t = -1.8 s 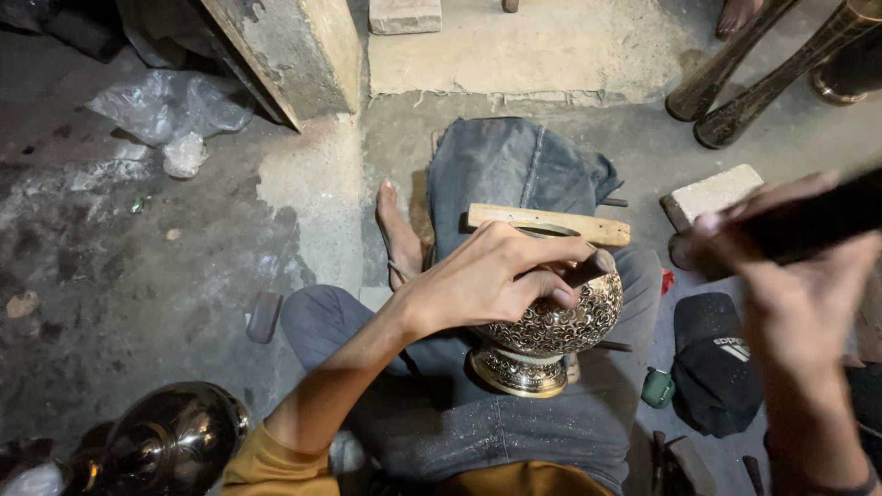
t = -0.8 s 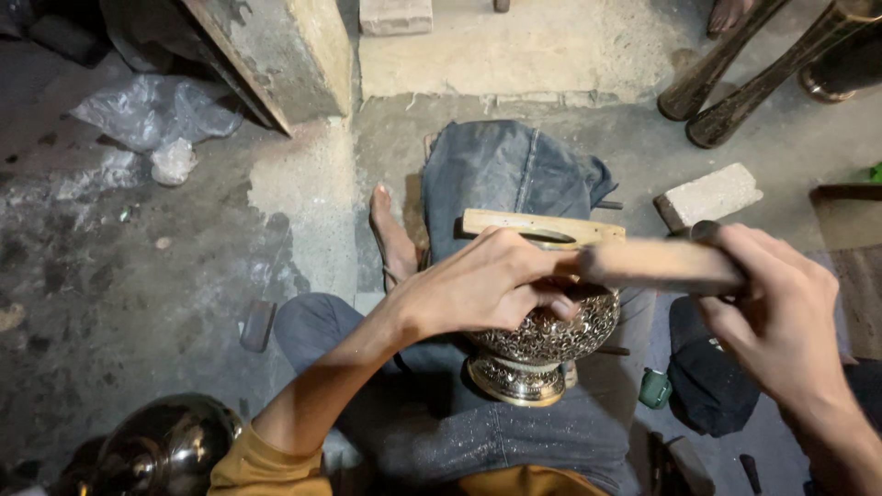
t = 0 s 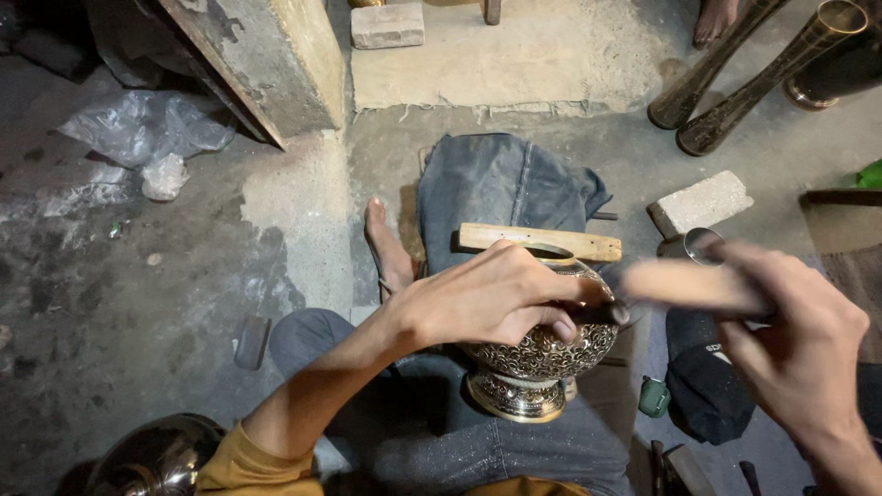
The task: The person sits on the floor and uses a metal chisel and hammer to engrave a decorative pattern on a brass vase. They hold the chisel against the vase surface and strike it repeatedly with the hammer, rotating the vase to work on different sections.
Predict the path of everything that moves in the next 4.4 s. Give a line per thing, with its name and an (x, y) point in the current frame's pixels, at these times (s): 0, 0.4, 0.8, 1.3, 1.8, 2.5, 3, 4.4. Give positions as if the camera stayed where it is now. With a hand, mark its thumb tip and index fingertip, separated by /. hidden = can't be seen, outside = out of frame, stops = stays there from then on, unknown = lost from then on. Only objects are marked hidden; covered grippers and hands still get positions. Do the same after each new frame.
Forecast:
metal chisel: (601, 314) (598, 314) (596, 284) (550, 247) (600, 297) (613, 310) (614, 313) (606, 330)
wooden bar mallet: (700, 288) (692, 298) (833, 263) (717, 281) (754, 301) (813, 277) (749, 299) (811, 329)
left hand: (564, 328)/(607, 304) (551, 319)/(615, 301) (547, 289)/(601, 278) (538, 257)/(572, 242) (569, 318)/(611, 283) (578, 330)/(619, 298) (568, 319)/(630, 302) (549, 327)/(616, 318)
right hand: (703, 302)/(722, 244) (718, 319)/(730, 255) (743, 286)/(797, 223) (696, 315)/(715, 271) (698, 326)/(718, 308) (725, 306)/(756, 262) (710, 315)/(741, 260) (738, 332)/(754, 278)

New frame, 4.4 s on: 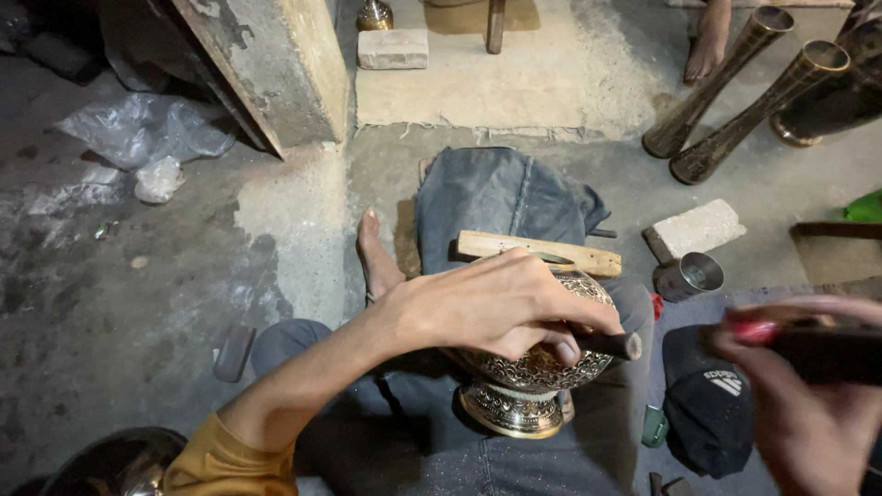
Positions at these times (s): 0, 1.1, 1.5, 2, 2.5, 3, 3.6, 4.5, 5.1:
metal chisel: (606, 344) (576, 291) (569, 299) (562, 299) (579, 308) (462, 237) (555, 304) (591, 325) (586, 312)
wooden bar mallet: (813, 351) (726, 269) (760, 270) (635, 270) (747, 207) (767, 292) (799, 323) (757, 323) hidden
left hand: (547, 341)/(616, 332) (546, 308)/(578, 277) (538, 311)/(567, 285) (546, 314)/(583, 275) (551, 323)/(581, 294) (477, 255)/(483, 250) (550, 324)/(566, 297) (553, 323)/(592, 312) (544, 319)/(590, 303)
right hand: (738, 354)/(754, 298) (702, 325)/(731, 239) (731, 312)/(747, 237) (689, 315)/(672, 225) (670, 299)/(664, 234) (705, 334)/(738, 283) (748, 313)/(754, 294) (819, 332)/(799, 266) unknown

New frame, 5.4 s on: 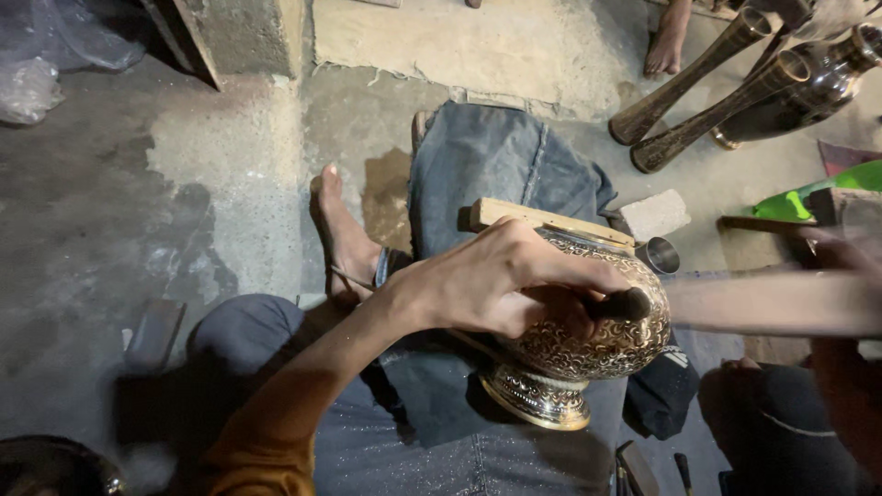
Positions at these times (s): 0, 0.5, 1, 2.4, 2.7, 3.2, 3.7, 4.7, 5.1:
metal chisel: (617, 306) (604, 303) (612, 311) (597, 282) (584, 266) (593, 278) (588, 285) (595, 281) (571, 279)
wooden bar mallet: hidden hidden hidden hidden hidden hidden (633, 250) (814, 218) (670, 237)
left hand: (553, 307)/(622, 304) (553, 309)/(624, 286) (565, 322)/(616, 299) (560, 304)/(597, 283) (562, 295)/(590, 279) (557, 286)/(609, 266) (560, 300)/(598, 267) (554, 291)/(602, 264) (544, 302)/(584, 270)

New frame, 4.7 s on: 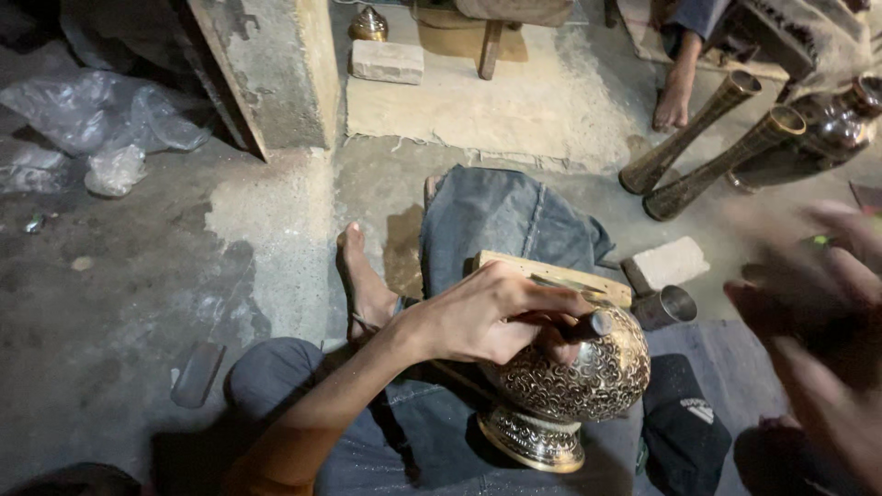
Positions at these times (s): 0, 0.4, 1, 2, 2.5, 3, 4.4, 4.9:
metal chisel: (586, 329) (564, 327) (492, 291) (494, 298) (489, 291) (493, 304) (486, 305) (481, 310)
wooden bar mallet: (799, 269) (662, 287) (628, 225) (494, 248) (499, 241) (543, 241) (514, 206) (471, 252)
left hand: (549, 338)/(591, 314) (540, 349)/(575, 318) (505, 307)/(502, 304) (505, 304)/(496, 306) (506, 302)/(504, 301) (506, 316)/(504, 318) (499, 317)/(499, 320) (489, 318)/(489, 321)
right hand: (741, 323)/(740, 258) (717, 343)/(683, 247) (652, 287)/(639, 201) (571, 214)/(516, 185) (585, 227)/(541, 185) (613, 247)/(566, 181) (607, 238)/(548, 153) (609, 242)/(515, 227)

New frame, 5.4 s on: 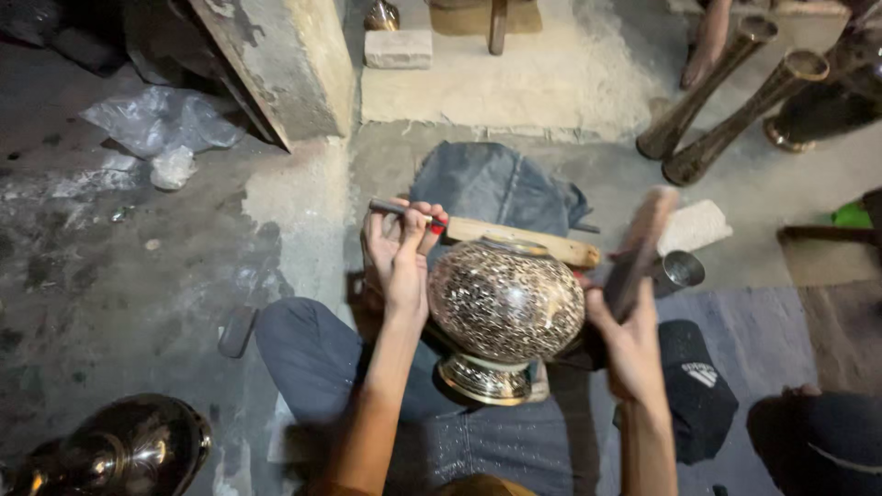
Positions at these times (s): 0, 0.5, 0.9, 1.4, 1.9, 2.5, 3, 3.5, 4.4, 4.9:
metal chisel: (405, 214) (413, 211) (503, 263) (516, 271) (510, 263) (514, 265) (518, 268) (523, 260) (518, 265) (522, 268)
wooden bar mallet: (638, 255) (633, 268) (659, 282) (600, 227) (550, 176) (541, 217) (578, 179) (628, 185) (562, 201) (548, 223)
left hand: (415, 212)/(403, 204) (435, 216)/(423, 206) (501, 283)/(512, 250) (504, 276)/(522, 250) (493, 278)/(507, 255) (497, 279)/(511, 263) (494, 280)/(511, 263) (505, 281)/(523, 251) (501, 277)/(515, 262) (505, 278)/(528, 260)
right hand: (593, 288)/(617, 254) (593, 308)/(617, 290) (617, 312)/(646, 282) (658, 246)/(670, 172) (615, 222)/(588, 146) (606, 231)/(568, 166) (612, 241)/(566, 179) (659, 221)/(644, 156) (605, 246)/(578, 179) (612, 245)/(594, 180)

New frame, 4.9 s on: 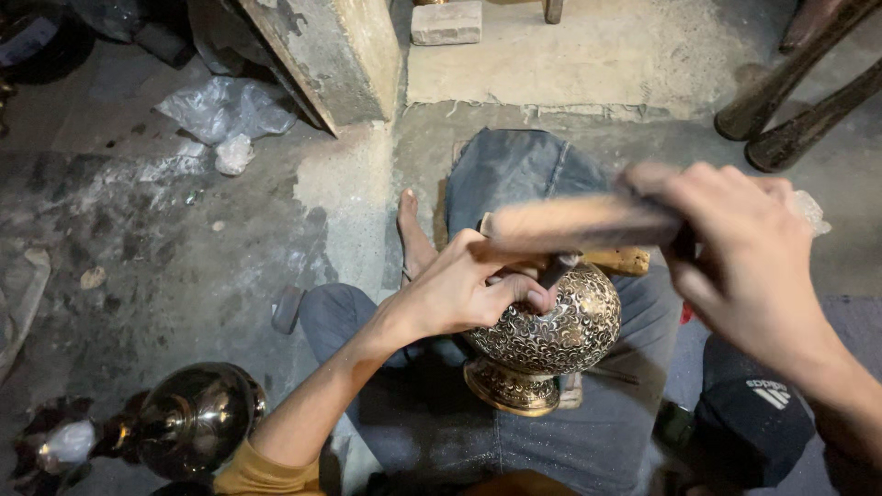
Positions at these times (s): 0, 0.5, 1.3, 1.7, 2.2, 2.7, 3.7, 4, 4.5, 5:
metal chisel: (557, 271) (558, 277) (508, 267) (508, 267) (503, 272) (507, 274) (515, 278) (523, 278) (542, 273) (532, 283)
wooden bar mallet: (590, 223) (708, 184) (719, 298) (732, 247) (687, 188) (758, 130) (531, 202) (594, 241) (598, 228) (550, 238)
left hand: (537, 281)/(564, 264) (529, 276)/(553, 266) (512, 293)/(522, 256) (515, 296)/(517, 272) (508, 291)/(516, 275) (516, 291)/(518, 278) (514, 295)/(524, 297) (524, 289)/(537, 289) (527, 288)/(546, 278) (520, 295)/(539, 292)
right hand: (664, 250)/(646, 177) (645, 257)/(662, 167) (661, 309)/(692, 288) (696, 283)/(722, 277) (680, 236)/(701, 197) (719, 235)/(733, 158) (618, 257)/(567, 178) (690, 284)/(651, 202) (691, 276)/(665, 191) (658, 275)/(620, 193)

